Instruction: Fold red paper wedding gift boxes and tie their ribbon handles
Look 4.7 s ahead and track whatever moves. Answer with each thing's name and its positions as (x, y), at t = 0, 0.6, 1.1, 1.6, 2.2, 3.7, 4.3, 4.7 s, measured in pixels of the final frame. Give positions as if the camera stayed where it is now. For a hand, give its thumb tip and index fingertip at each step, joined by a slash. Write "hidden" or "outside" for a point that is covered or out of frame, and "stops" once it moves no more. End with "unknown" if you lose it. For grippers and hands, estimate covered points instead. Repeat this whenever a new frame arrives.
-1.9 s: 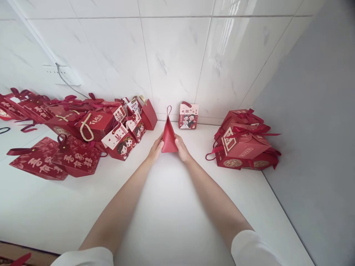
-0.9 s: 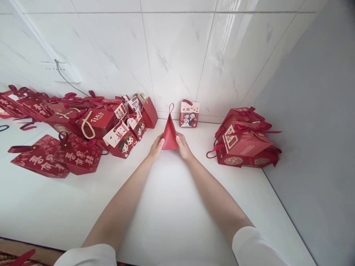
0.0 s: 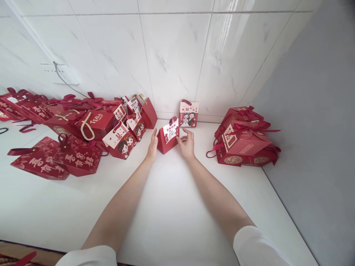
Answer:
red triangular gift box with white couple card: (169, 137) (169, 137) (169, 136) (169, 137) (173, 140) (175, 133) (171, 131) (175, 134)
left hand: (158, 139)/(156, 129) (156, 136)/(162, 132) (156, 136)/(163, 132) (160, 138)/(161, 132) (164, 139)/(165, 134) (171, 143)/(164, 132) (163, 141)/(162, 130) (168, 143)/(167, 133)
right hand: (177, 137)/(182, 129) (179, 135)/(175, 132) (180, 134)/(174, 134) (179, 136)/(175, 134) (183, 131)/(181, 124) (183, 135)/(185, 129) (182, 137)/(178, 130) (183, 134)/(175, 131)

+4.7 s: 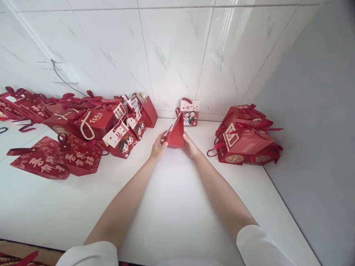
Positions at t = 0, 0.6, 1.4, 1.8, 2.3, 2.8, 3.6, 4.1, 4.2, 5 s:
red triangular gift box with white couple card: (176, 133) (179, 135) (179, 135) (178, 136) (177, 134) (172, 143) (176, 146) stops
left hand: (168, 142)/(167, 131) (168, 140)/(166, 130) (168, 140)/(166, 130) (168, 139)/(167, 131) (163, 138)/(158, 128) (164, 142)/(166, 136) (166, 140)/(171, 137) (165, 139)/(171, 136) (166, 139)/(171, 137) (181, 153)/(172, 124)
right hand: (184, 133)/(176, 129) (190, 132)/(178, 133) (190, 130)/(177, 132) (190, 130)/(176, 133) (184, 137)/(180, 133) (185, 136)/(183, 133) (194, 136)/(188, 134) (193, 145)/(188, 143) (192, 146)/(189, 143) (187, 146)/(186, 145)

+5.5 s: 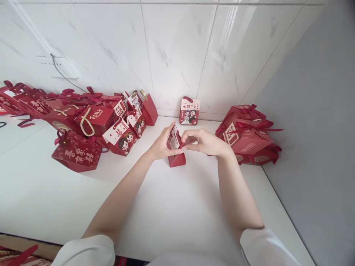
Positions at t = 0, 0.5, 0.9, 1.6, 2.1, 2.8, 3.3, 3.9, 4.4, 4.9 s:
red triangular gift box with white couple card: (176, 147) (175, 147) (177, 147) (178, 151) (178, 151) (178, 152) (180, 149) (171, 155) (173, 151) (157, 144)
left hand: (182, 153)/(175, 121) (181, 151)/(175, 122) (182, 151)/(174, 123) (176, 139)/(178, 136) (177, 138)/(180, 137) (180, 144)/(180, 144) (172, 129)/(166, 116) (168, 132)/(166, 137) (132, 124)/(148, 121) (142, 152)/(138, 139)
right hand: (185, 149)/(185, 146) (187, 146)/(185, 149) (188, 145)/(191, 154) (196, 138)/(190, 140) (196, 139)/(190, 142) (195, 144)/(189, 146) (195, 133)/(193, 134) (191, 139)/(190, 143) (195, 140)/(192, 142) (179, 136)/(177, 137)

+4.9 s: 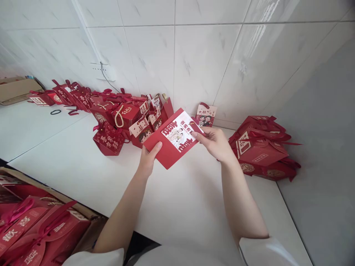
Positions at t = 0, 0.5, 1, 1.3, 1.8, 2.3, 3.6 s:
red triangular gift box with white couple card: (173, 138) (173, 143) (175, 144) (175, 145) (177, 146) (180, 148) (177, 151)
left hand: (161, 142)/(158, 133) (166, 149)/(157, 143) (169, 150)/(159, 143) (170, 151)/(160, 143) (169, 150)/(162, 144) (170, 151)/(165, 145) (159, 147)/(168, 145)
right hand: (193, 133)/(191, 135) (190, 131)/(190, 130) (191, 132)/(191, 132) (191, 130)/(192, 132) (195, 128)/(195, 132) (196, 136)/(196, 130) (192, 135)/(201, 143)

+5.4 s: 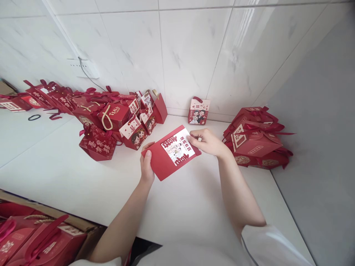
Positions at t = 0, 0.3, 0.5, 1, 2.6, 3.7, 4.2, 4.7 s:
red triangular gift box with white couple card: (171, 152) (172, 148) (169, 150) (173, 151) (168, 147) (178, 156) stops
right hand: (187, 138)/(201, 143) (190, 134)/(197, 141) (198, 137)/(193, 138) (195, 142)/(187, 141) (191, 154)/(182, 126) (190, 164)/(177, 145) (189, 161)/(183, 151) (188, 158)/(184, 150)

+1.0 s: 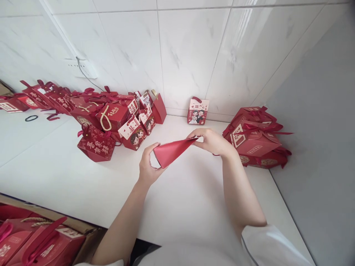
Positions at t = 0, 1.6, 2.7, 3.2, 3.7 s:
red triangular gift box with white couple card: (172, 151) (167, 147) (178, 156) stops
left hand: (169, 162)/(157, 144) (166, 156)/(157, 140) (171, 164)/(167, 157) (163, 156)/(160, 148) (165, 156)/(164, 154)
right hand: (195, 142)/(187, 141) (191, 154)/(181, 126) (189, 164)/(177, 145) (188, 161)/(183, 151) (187, 159)/(183, 150)

